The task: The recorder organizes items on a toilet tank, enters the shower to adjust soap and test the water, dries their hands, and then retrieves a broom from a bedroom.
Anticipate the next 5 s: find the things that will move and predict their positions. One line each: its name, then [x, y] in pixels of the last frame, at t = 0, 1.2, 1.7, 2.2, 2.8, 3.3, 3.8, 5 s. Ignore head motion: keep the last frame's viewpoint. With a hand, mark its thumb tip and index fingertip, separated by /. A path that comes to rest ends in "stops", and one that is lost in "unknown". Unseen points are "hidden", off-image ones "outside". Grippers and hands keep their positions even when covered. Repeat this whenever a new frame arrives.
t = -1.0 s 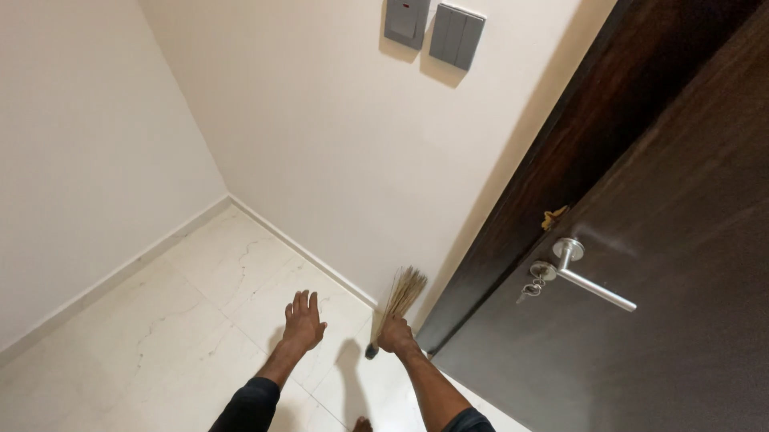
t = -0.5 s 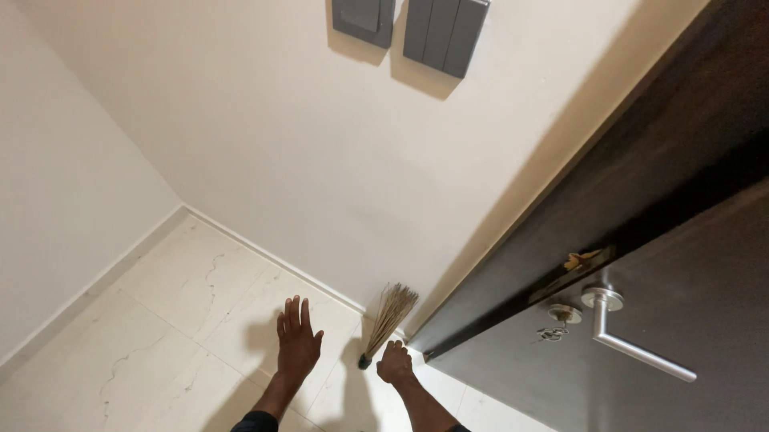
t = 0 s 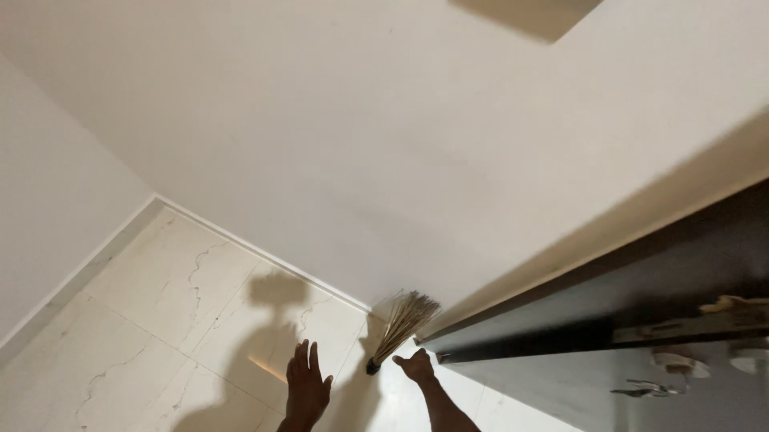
straw broom with dark handle: [400, 329] [438, 414] outside outside outside outside outside hidden
left hand: [332, 377]/[313, 341] outside/[396, 394] outside outside outside unknown
right hand: [391, 358]/[420, 349] outside outside outside outside unknown

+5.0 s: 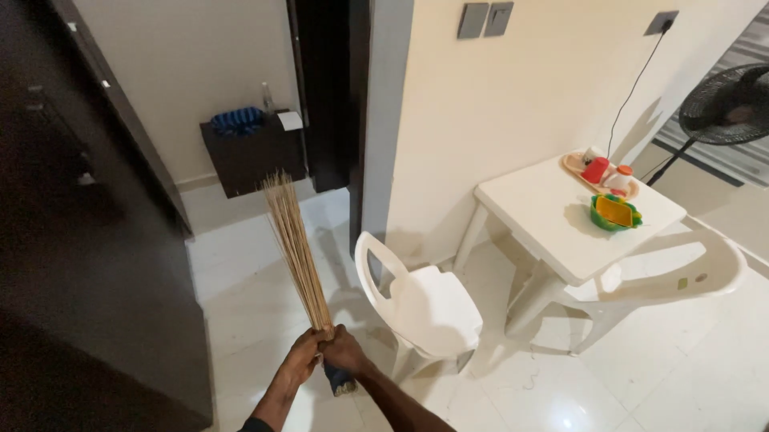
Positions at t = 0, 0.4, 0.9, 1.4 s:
straw broom with dark handle: [309, 286] [289, 238] [290, 196] [305, 163]
left hand: [327, 325]/[333, 327] [291, 272]/[298, 276] [269, 221]/[263, 226] [269, 176]/[262, 183]
right hand: [320, 336]/[334, 334] [292, 275]/[306, 279] [286, 217]/[294, 227] [298, 183]/[305, 191]

